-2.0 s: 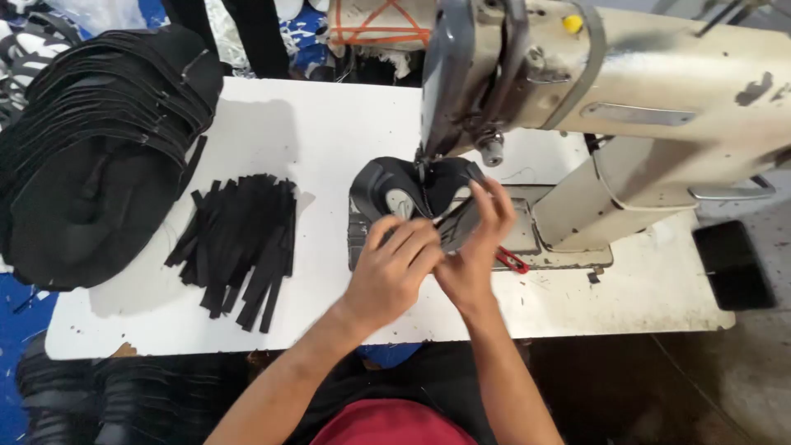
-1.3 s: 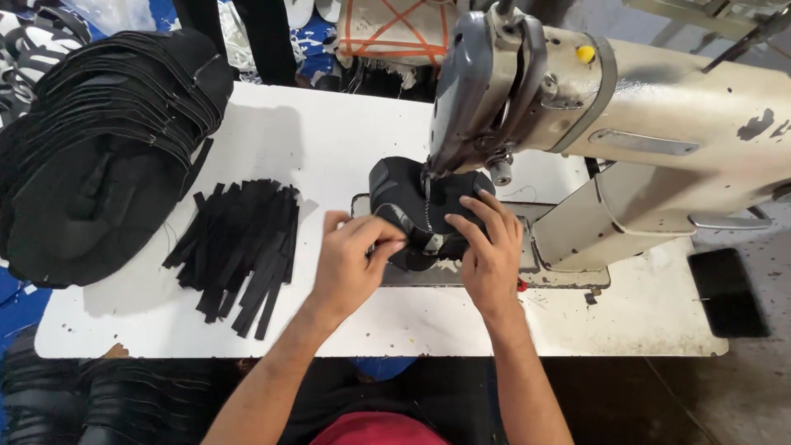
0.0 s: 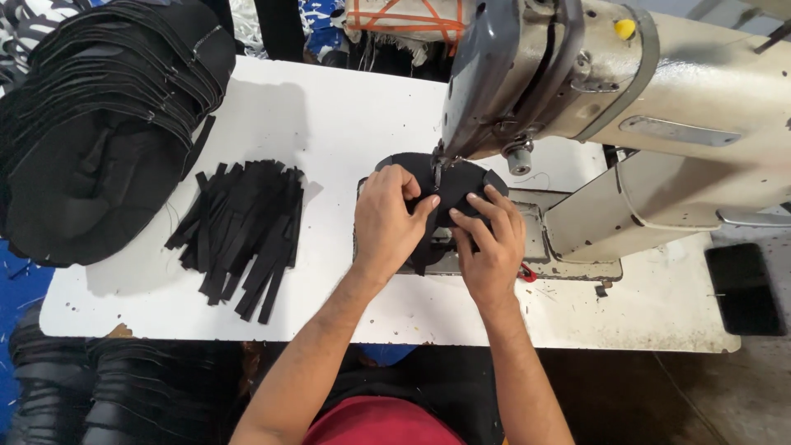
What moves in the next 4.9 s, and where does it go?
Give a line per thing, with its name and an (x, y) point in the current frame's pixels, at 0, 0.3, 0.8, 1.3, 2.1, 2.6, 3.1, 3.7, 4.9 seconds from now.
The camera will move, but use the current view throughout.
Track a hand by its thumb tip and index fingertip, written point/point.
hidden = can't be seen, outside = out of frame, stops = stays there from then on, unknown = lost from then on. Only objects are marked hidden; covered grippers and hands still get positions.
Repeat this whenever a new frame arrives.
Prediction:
black shoe upper: (441, 198) (442, 196) (436, 191) (429, 187) (440, 181) (436, 180) (432, 189) (433, 204) (421, 210)
black fabric strip: (431, 225) (436, 221) (433, 218) (431, 225) (438, 209) (434, 209) (430, 220) (438, 211) (465, 170)
left hand: (435, 199)/(412, 196) (439, 192)/(412, 193) (425, 211)/(435, 202) (429, 214)/(438, 203) (427, 206)/(438, 196) (423, 208)/(436, 195) (423, 210)/(440, 197) (436, 143)/(429, 117) (374, 220)/(368, 201)
right hand: (453, 226)/(456, 215) (460, 217)/(459, 203) (452, 214)/(459, 193) (453, 205)/(459, 185) (649, 258)/(705, 231) (649, 257)/(705, 224) (644, 252)/(702, 223) (656, 240)/(720, 217) (651, 255)/(707, 229)

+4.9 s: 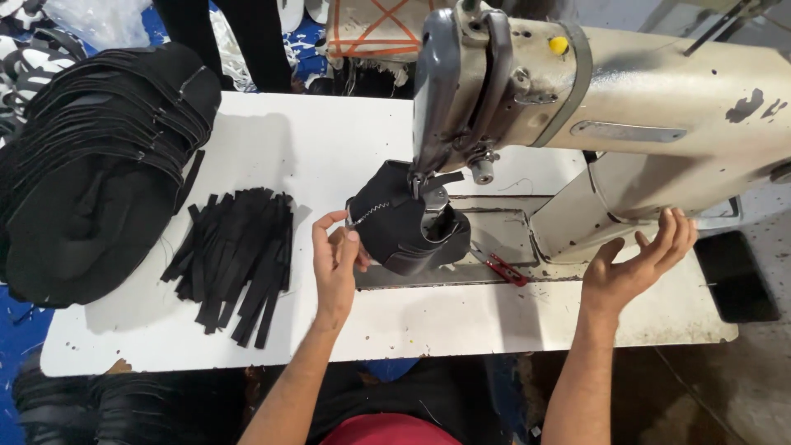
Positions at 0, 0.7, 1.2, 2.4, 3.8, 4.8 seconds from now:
black shoe upper: (402, 222) (400, 221) (419, 230) (411, 179) (390, 164) (390, 164)
black shoe upper: (89, 226) (89, 226) (89, 226) (89, 226) (287, 316) (419, 285)
black fabric strip: (439, 180) (439, 180) (410, 189) (390, 127) (389, 101) (389, 101)
left hand: (353, 233)/(347, 217) (351, 212)/(351, 176) (403, 252)/(400, 219) (393, 210)/(395, 178) (211, 297)/(185, 283) (407, 281)/(401, 244)
right hand: (619, 244)/(663, 214) (610, 247)/(660, 209) (457, 274)/(464, 219) (465, 239)/(469, 203) (466, 280)/(453, 266) (443, 275)/(455, 255)

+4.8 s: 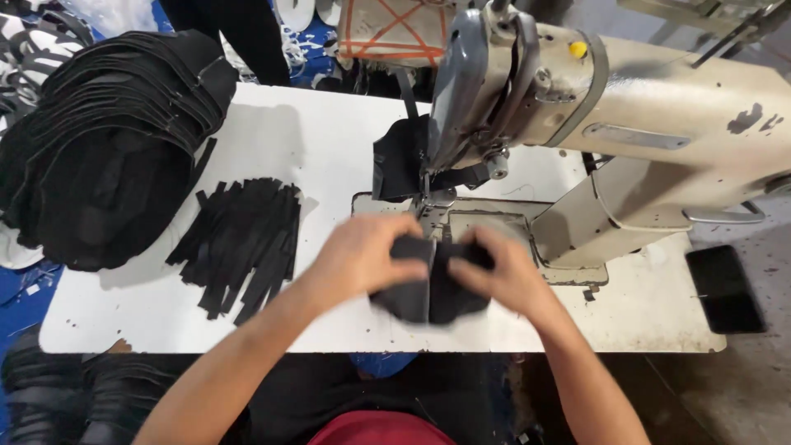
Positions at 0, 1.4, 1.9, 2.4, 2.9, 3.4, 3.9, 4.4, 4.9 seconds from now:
black shoe upper: (403, 158) (412, 119) (405, 109) hidden hidden hidden hidden hidden hidden
black shoe upper: (430, 279) (416, 231) stops
black fabric strip: hidden hidden hidden hidden hidden hidden (269, 279) (412, 251) (391, 263)
red thread snips: hidden (519, 221) (498, 249) (479, 275) (480, 268) (479, 272) (482, 270) (508, 287) (508, 287)
left hand: (421, 274)/(415, 238) (426, 147)/(413, 101) (417, 127)/(396, 95) (249, 258)/(250, 254) (272, 264)/(267, 266) (269, 270)/(265, 262) (265, 260)/(262, 256) (399, 271)/(405, 268) (368, 265)/(374, 270)
right hand: (454, 270)/(465, 251) (515, 224)/(524, 218) (441, 161)/(424, 135) (483, 279)/(492, 271) (482, 277)/(486, 261) (481, 281)/(486, 265) (482, 277)/(487, 262) (428, 240)/(483, 199) (475, 245)/(452, 227)

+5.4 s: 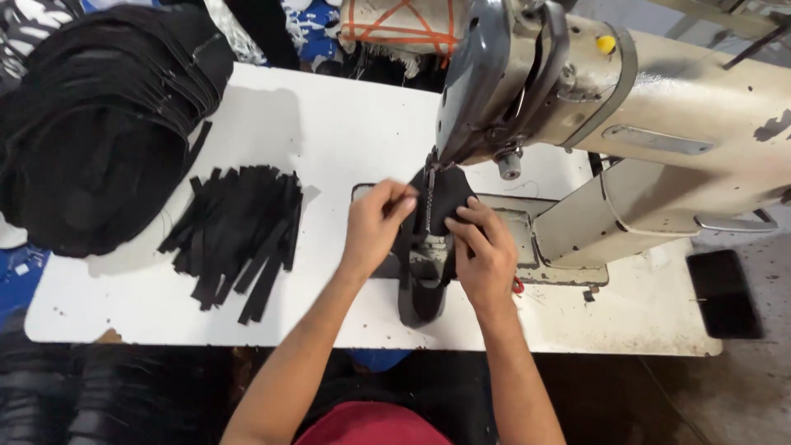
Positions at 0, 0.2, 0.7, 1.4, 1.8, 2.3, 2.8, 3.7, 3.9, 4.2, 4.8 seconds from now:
black shoe upper: (430, 235) (425, 241) (425, 241) (424, 240) (428, 238) (428, 240) (426, 247) (424, 251) (421, 228) (418, 222) (420, 229)
black fabric strip: (409, 235) (420, 246) (424, 245) (424, 248) (427, 242) (428, 244) (426, 231) (426, 218) (437, 205) (457, 184) (459, 184)
left hand: (412, 202)/(409, 196) (418, 218)/(412, 211) (426, 209)/(416, 207) (427, 207)/(401, 206) (414, 221)/(422, 207) (421, 229)/(427, 216) (414, 217)/(424, 208) (421, 176)/(424, 161) (406, 206)/(377, 206) (400, 198)/(372, 203) (368, 224)/(362, 191)
right hand: (458, 233)/(451, 222) (450, 237)/(445, 218) (446, 232)/(440, 223) (446, 232)/(439, 216) (448, 223)/(441, 201) (442, 218)/(445, 196) (466, 229)/(475, 189) (643, 237)/(699, 220) (647, 241)/(705, 213) (645, 241)/(692, 211) (630, 251)/(683, 225)

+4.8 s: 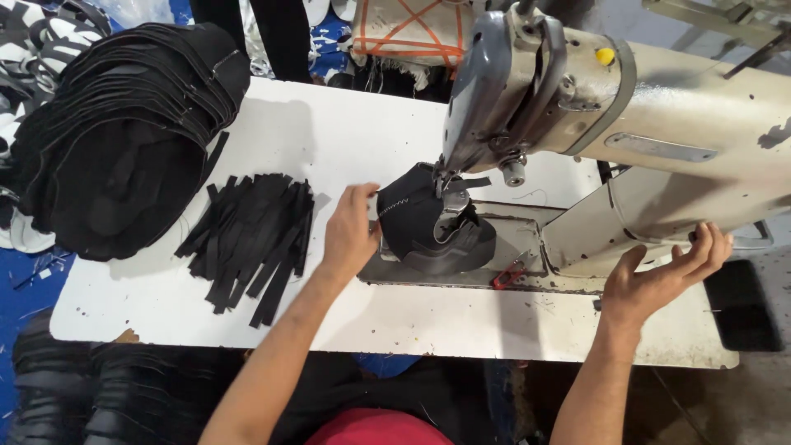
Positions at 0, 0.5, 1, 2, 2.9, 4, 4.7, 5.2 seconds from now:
black shoe upper: (430, 225) (443, 218) (438, 207) (428, 152) (428, 152) (428, 152) (431, 126) (447, 116)
black shoe upper: (126, 188) (126, 188) (126, 188) (126, 188) (367, 287) (441, 226) (435, 211) (435, 211)
black fabric strip: (470, 183) (439, 172) (436, 163) (425, 96) stops
red thread snips: (510, 274) (510, 274) (510, 274) (510, 274) (510, 274) (510, 274) (539, 259) (546, 240)
left hand: (378, 220)/(374, 186) (421, 245)/(428, 217) (411, 237)/(434, 197) (416, 210)/(410, 176) (292, 252)/(279, 236) (429, 192)/(422, 185) (427, 149)/(395, 103) (447, 147)/(430, 101)
right hand: (640, 255)/(694, 229) (456, 271)/(473, 218) (464, 248)/(452, 204) (456, 291)/(456, 277) (445, 309)/(442, 291) (464, 204)/(469, 199) (519, 274)/(537, 253) (548, 241)/(543, 237)

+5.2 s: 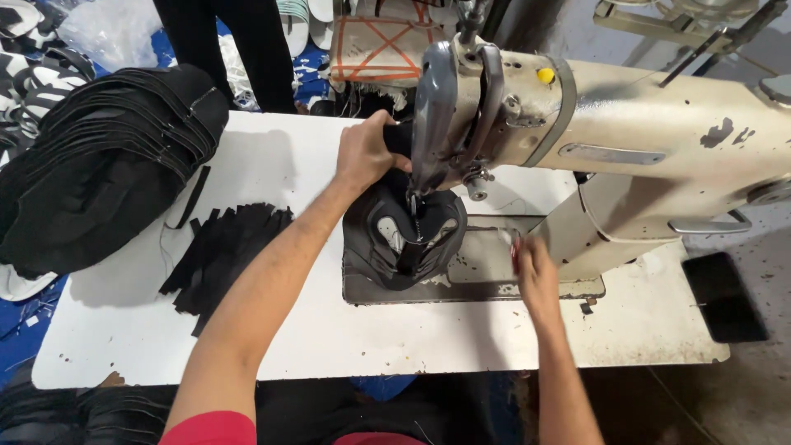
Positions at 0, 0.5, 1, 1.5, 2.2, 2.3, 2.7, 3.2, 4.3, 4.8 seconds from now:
black shoe upper: (399, 142) (398, 137) (390, 122) (295, 106) hidden hidden hidden hidden hidden hidden
black fabric strip: (194, 197) (194, 197) (194, 197) (194, 197) (194, 197) (194, 197) (194, 197) (194, 197) (201, 200) (290, 282)
red thread snips: (514, 250) (497, 255) (480, 260) (464, 265) (459, 273) (460, 274) (462, 273) (461, 273) (463, 276) (466, 269)
left hand: (411, 170)/(391, 129) (407, 161)/(394, 128) (400, 145)/(380, 112) (191, 261)/(291, 201) (181, 295)/(301, 226) (182, 297)/(302, 227) (185, 301)/(307, 229) (372, 296)/(316, 235) (177, 222)/(173, 220) (296, 292)/(294, 275)
right hand: (522, 250)/(517, 247) (455, 185)/(452, 176) (431, 164)/(414, 145) (466, 274)/(476, 270) (467, 277)/(470, 268) (469, 276)/(472, 265) (471, 277)/(471, 267) (474, 278)/(474, 269) (475, 277)/(474, 271) (469, 274)/(473, 254)

